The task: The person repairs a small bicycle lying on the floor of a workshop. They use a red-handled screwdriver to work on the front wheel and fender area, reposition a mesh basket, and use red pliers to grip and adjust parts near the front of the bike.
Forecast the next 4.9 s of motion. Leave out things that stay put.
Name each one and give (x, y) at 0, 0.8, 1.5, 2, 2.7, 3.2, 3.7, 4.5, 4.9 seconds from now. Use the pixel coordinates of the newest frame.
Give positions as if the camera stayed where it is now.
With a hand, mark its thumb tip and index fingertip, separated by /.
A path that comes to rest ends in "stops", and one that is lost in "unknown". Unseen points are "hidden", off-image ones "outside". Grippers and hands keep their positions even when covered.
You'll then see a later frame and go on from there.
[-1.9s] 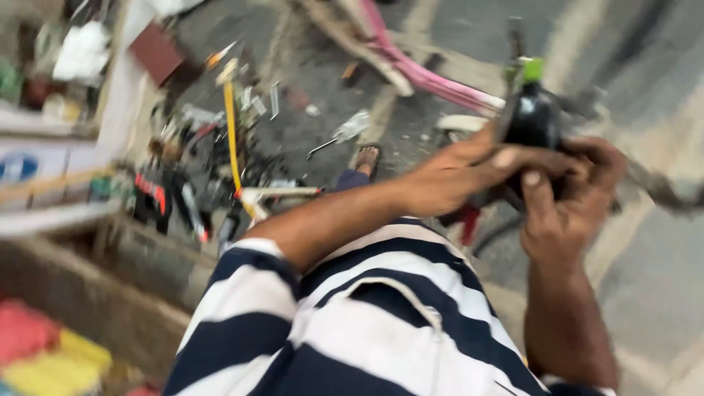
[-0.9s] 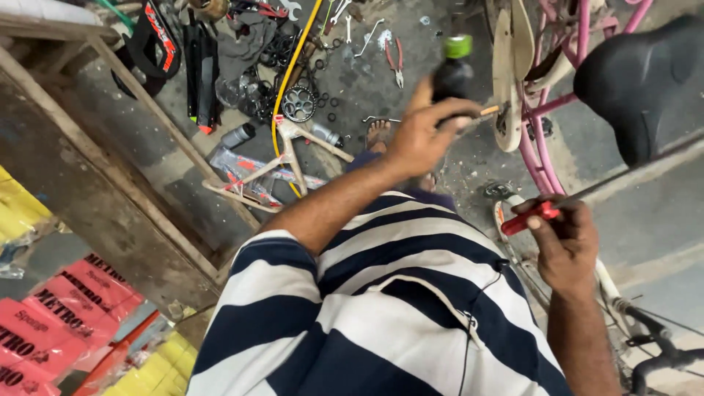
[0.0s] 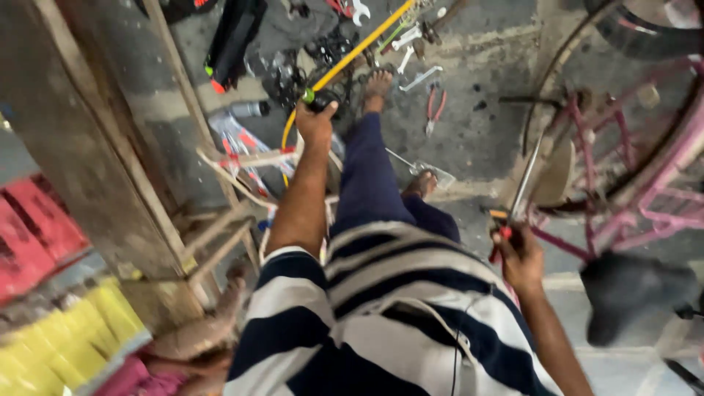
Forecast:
black oil bottle with green cap: (320, 101) outside hidden hidden hidden hidden hidden hidden hidden
red-handled screwdriver: (520, 196) (477, 171) (413, 260) (341, 324) (308, 314) (349, 395) (370, 395) outside outside
pink and white bicycle: (594, 225) (594, 225) (594, 225) (523, 268) (522, 352) outside outside stops
left hand: (338, 96)/(316, 82) (293, 12)/(259, 3) (396, 51)/(397, 36) (560, 297)/(558, 287) outside outside outside outside outside
right hand: (496, 236)/(502, 228) (467, 193)/(472, 191) (398, 272)/(404, 269) (336, 323)/(336, 323) (301, 312)/(300, 308) (334, 389)/(333, 393) outside outside outside

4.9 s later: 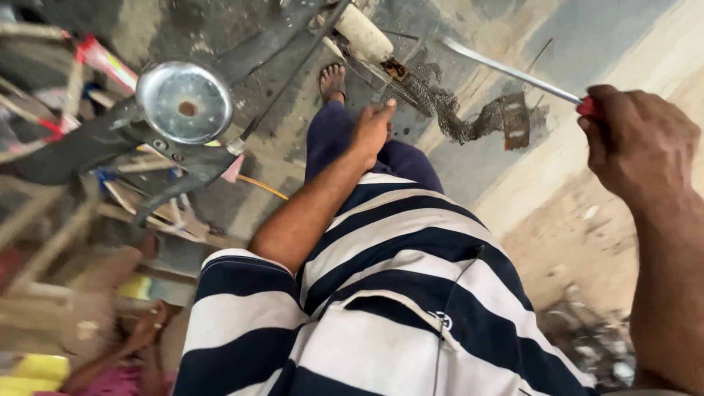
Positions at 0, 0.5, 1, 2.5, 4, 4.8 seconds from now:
red-handled screwdriver: (544, 87) (472, 25) outside (473, 27) (478, 22) (488, 9)
pink and white bicycle: (330, 22) (341, 60) (356, 58) (354, 44) (348, 34) (352, 34)
rusty torn mesh basket: (473, 119) (454, 109) (468, 104) (468, 97) (465, 99) (460, 99)
left hand: (393, 102)/(393, 114) (393, 87)/(388, 81) (396, 83)/(390, 77) (403, 81)/(386, 74) (400, 79)/(380, 70) (400, 78)/(381, 68)
right hand: (583, 116)/(598, 103) (507, 28)/(501, 10) outside (532, 13)/(506, 5) (531, 12)/(512, 2) (531, 0)/outside

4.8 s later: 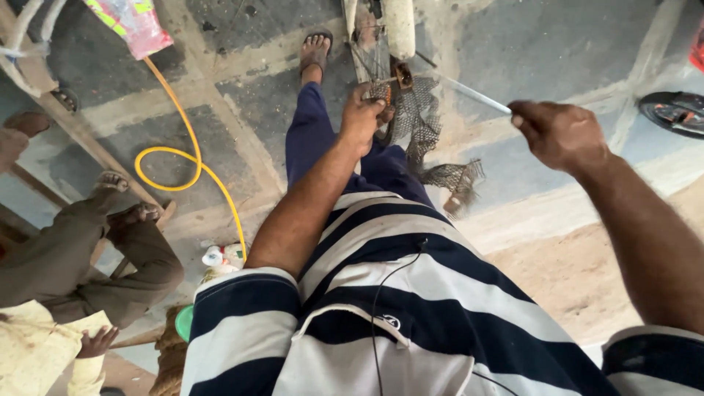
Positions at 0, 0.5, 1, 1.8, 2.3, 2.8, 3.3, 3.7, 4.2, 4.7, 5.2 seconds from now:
red-handled screwdriver: (486, 101) (487, 107) (504, 114) (466, 203) (428, 208) (433, 171) (427, 168) (422, 167) (424, 174) (428, 172) (428, 178)
pink and white bicycle: (387, 20) (387, 22) (383, 27) outside outside outside outside outside outside (367, 2) (366, 13)
rusty torn mesh basket: (427, 152) (426, 150) (421, 156) (434, 110) (397, 47) (387, 49) (398, 59) (402, 63) (407, 82) stops
left hand: (384, 100)/(373, 80) (381, 97)/(373, 79) (374, 100)/(365, 82) (394, 102)/(396, 79) (397, 75)/(386, 64) (390, 97)/(381, 59) (389, 100)/(381, 71) (393, 100)/(387, 75) (396, 105)/(389, 76) (398, 108)/(392, 77) (397, 109)/(389, 82)
right hand: (516, 119)/(512, 106) (514, 123)/(511, 110) (514, 146)/(505, 144) (463, 229)/(459, 226) (420, 252)/(431, 234) (440, 224)/(451, 198) (433, 220)/(440, 197) (428, 222)/(431, 200) (437, 212)/(435, 200) (435, 209)/(444, 194) (438, 217)/(438, 202)

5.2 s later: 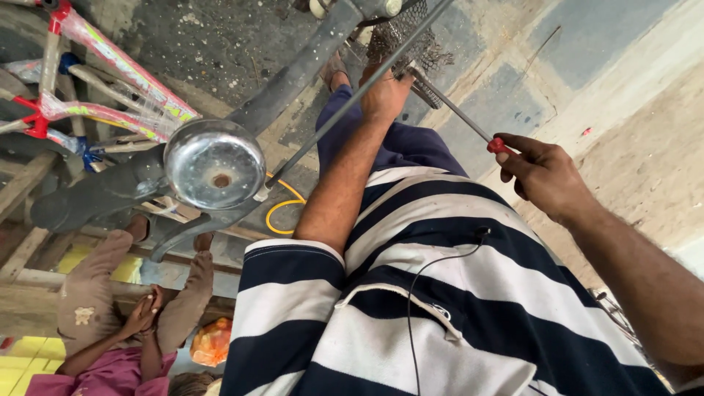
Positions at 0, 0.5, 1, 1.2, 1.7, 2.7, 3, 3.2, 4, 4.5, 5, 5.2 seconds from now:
red-handled screwdriver: (473, 125) (476, 124) (488, 125) (485, 129) (481, 133) (487, 127) (481, 125) (477, 123) (469, 126) (474, 124) (479, 133) (477, 132)
pink and white bicycle: (336, 20) (336, 20) (361, 26) (359, 26) (358, 25) (341, 11) (317, 10) (307, 11) (304, 15) (322, 32) (317, 28) (306, 26)
rusty torn mesh basket: (407, 46) (408, 48) (423, 54) (430, 61) (437, 73) (413, 44) (396, 35) (389, 33) (387, 37) (404, 58) (396, 46) (392, 42)
left hand: (415, 72)/(394, 54) (417, 70)/(392, 54) (422, 73)/(406, 59) (423, 76)/(409, 56) (423, 71)/(403, 52) (421, 81)/(395, 60) (411, 73)/(387, 51) (409, 73)/(386, 56) (408, 72)/(386, 58) (413, 74)/(390, 67) (400, 69)/(388, 55) (398, 65)/(382, 57)
right hand: (500, 156)/(496, 139) (504, 159)/(505, 138) (523, 148)/(514, 134) (512, 152)/(506, 135) (508, 147)/(499, 153) (512, 166)/(519, 144) (506, 162)/(505, 131) (501, 160)/(501, 128) (490, 162)/(494, 134) (501, 144)/(494, 138) (506, 153)/(495, 147) (503, 152)/(493, 147)

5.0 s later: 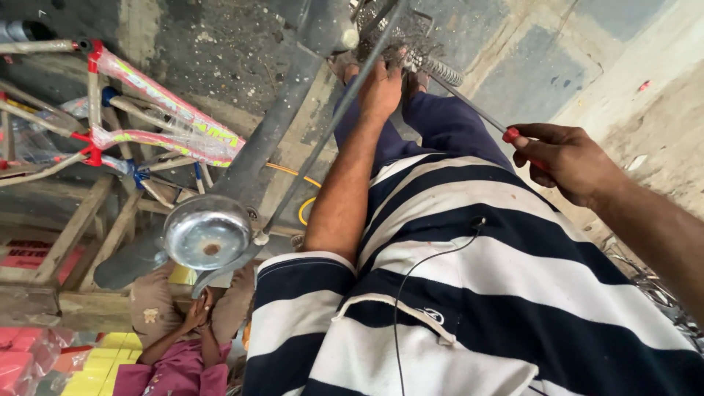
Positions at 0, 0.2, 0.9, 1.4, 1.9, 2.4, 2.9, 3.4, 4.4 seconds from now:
red-handled screwdriver: (489, 119) (486, 119) (479, 117) (495, 96) (497, 99) (507, 98) (504, 103) (496, 104) (496, 103)
pink and white bicycle: (316, 31) (306, 31) (309, 41) (300, 6) (308, 4) outside (333, 8) stops
rusty torn mesh basket: (398, 35) (394, 32) (385, 34) (384, 11) (393, 6) (409, 15) (411, 22) stops
left hand: (404, 59)/(391, 46) (402, 55)/(386, 48) (396, 64)/(387, 52) (410, 27)/(391, 43) (415, 26)/(395, 35) (422, 32)/(401, 30) (422, 33)/(398, 37) (418, 34)/(395, 38) (418, 35)/(400, 30)
right hand: (519, 139)/(510, 132) (514, 138)/(507, 132) (498, 144)/(503, 126) (519, 126)/(525, 115) (519, 122)/(526, 113) (531, 118)/(538, 118) (529, 124)/(537, 122) (516, 125)/(525, 122) (523, 120)/(515, 114)

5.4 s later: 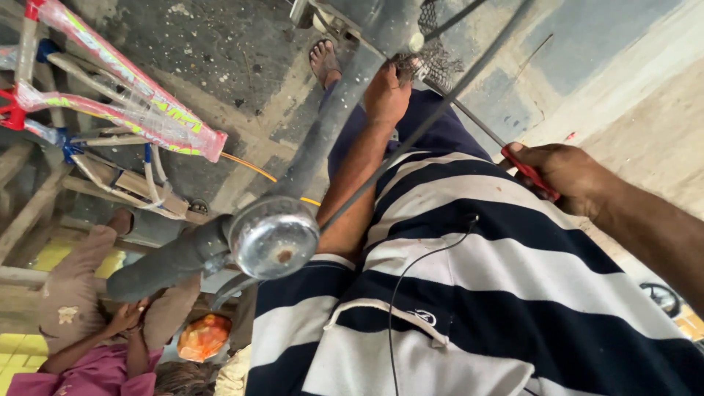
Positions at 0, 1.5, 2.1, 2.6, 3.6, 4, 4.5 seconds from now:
red-handled screwdriver: (492, 135) (491, 136) (523, 98) outside (540, 2) (547, 32) (547, 23)
pink and white bicycle: (357, 27) outside outside outside outside stops
rusty torn mesh basket: (432, 61) (348, 25) (359, 27) outside (493, 78) (501, 90) (491, 91)
left hand: (416, 65)/(401, 48) (390, 41)/(382, 42) (387, 61)/(373, 48) (378, 77)/(353, 47) (431, 108)/(404, 61) (461, 137)/(465, 88) (403, 79)/(393, 74)
right hand: (514, 146)/(502, 167) (505, 161)/(515, 159) (527, 129)/(525, 139) (527, 45)/(533, 32) (508, 112)/(523, 83) (521, 110)/(531, 87) (535, 71)/(526, 74)

